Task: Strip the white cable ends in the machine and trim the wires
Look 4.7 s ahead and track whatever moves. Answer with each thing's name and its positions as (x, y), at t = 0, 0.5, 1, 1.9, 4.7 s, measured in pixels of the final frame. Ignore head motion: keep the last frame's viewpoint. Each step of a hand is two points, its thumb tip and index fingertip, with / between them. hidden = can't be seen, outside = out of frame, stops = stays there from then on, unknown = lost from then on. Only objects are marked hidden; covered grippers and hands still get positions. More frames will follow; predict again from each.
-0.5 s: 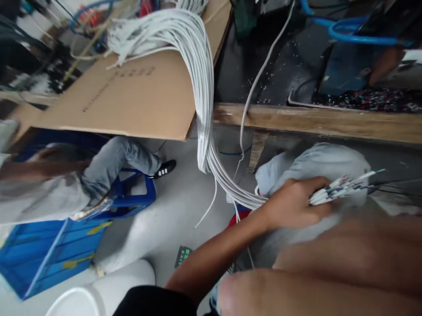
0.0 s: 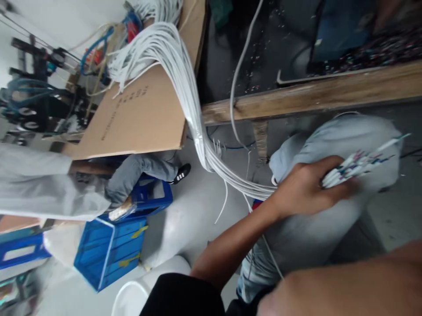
bundle of white cables: (208, 158) (205, 146) (214, 157) (220, 128) (171, 194)
left hand: (351, 186)/(352, 188) (375, 175)/(361, 178) outside/(400, 189) outside/(389, 205) unknown

